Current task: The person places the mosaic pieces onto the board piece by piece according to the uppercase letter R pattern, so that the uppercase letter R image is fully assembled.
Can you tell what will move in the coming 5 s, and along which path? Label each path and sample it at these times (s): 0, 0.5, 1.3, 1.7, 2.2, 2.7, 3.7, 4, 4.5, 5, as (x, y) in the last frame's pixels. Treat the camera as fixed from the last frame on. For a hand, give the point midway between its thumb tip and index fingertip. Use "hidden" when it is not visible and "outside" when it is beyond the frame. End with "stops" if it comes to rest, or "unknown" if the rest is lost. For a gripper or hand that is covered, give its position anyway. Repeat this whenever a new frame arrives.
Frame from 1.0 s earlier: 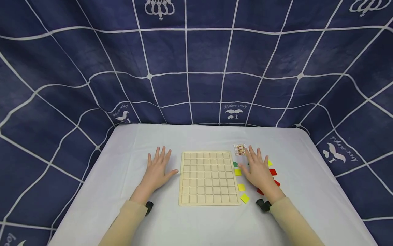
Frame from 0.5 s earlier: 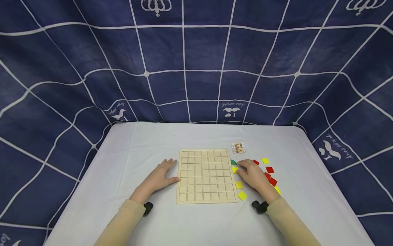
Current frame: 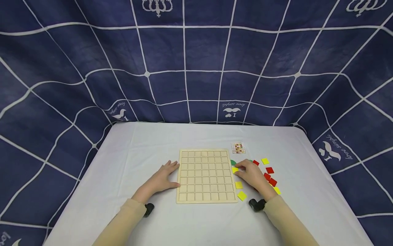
yellow square tile: (235, 169) (236, 170) (200, 157) (198, 159) stops
red square tile: (256, 163) (256, 163) (256, 163) (256, 163) (256, 163) (256, 163) (256, 163) (255, 161) (233, 153) (211, 157)
right hand: (234, 171) (235, 175) (199, 157) (196, 160) (196, 159) (236, 154) (254, 166) (254, 164) (231, 154) (208, 156)

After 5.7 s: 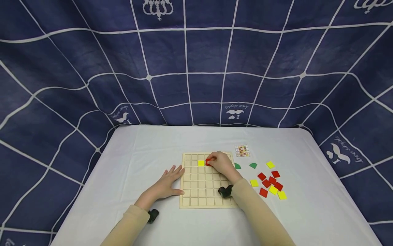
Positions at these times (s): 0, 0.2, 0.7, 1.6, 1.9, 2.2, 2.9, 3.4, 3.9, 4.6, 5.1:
red square tile: (262, 176) (262, 176) (262, 176) (262, 176) (262, 177) (262, 174) (257, 171) (239, 162) (221, 160) (215, 163) (215, 163)
right hand: (204, 163) (204, 163) (206, 162) (258, 171) (260, 176) (262, 179) (255, 175) (238, 165) (219, 162) (212, 163) (212, 164)

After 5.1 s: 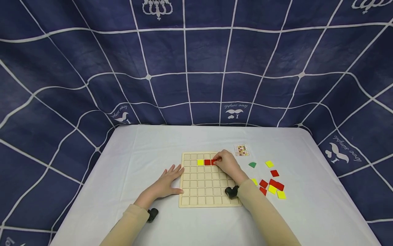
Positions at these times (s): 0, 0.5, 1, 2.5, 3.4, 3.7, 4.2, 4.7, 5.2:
green quarter-circle tile: (252, 165) hidden hidden (243, 161) (220, 160) stops
right hand: (212, 163) (227, 160) (246, 163) (242, 164) (218, 161) (219, 163) (219, 163) (237, 161) (250, 180)

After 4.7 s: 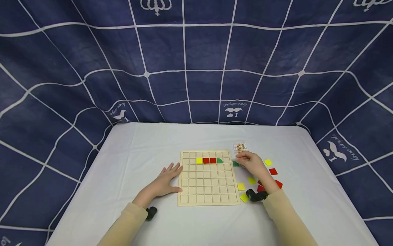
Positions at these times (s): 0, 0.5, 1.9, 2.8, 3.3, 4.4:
yellow square tile: (252, 180) (252, 180) (241, 177) (220, 167) stops
right hand: (235, 160) (248, 178) (240, 179) (219, 167) (221, 165) (233, 166)

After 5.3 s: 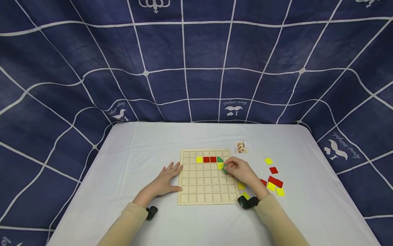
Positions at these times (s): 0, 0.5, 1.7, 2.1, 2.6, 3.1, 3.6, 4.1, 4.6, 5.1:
yellow square tile: (241, 186) (241, 186) (241, 186) (241, 186) (242, 187) (242, 189) (234, 173) (217, 170) (214, 173) (214, 173)
right hand: (223, 169) (221, 172) (228, 172) (237, 183) (240, 190) (240, 191) (233, 174) (215, 170) (212, 174) (212, 174)

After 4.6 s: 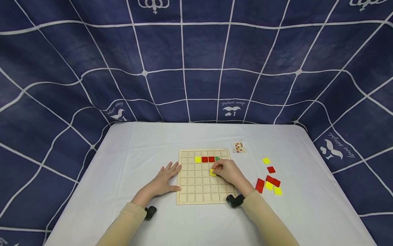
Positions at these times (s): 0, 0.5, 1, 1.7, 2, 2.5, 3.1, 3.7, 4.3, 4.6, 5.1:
red square tile: (260, 182) (260, 182) (260, 182) (260, 182) (260, 181) (261, 181) (231, 169) (209, 170) (206, 173) stops
right hand: (210, 173) (210, 174) (225, 170) (260, 184) (259, 186) (259, 184) (230, 171) (206, 171) (202, 174) stops

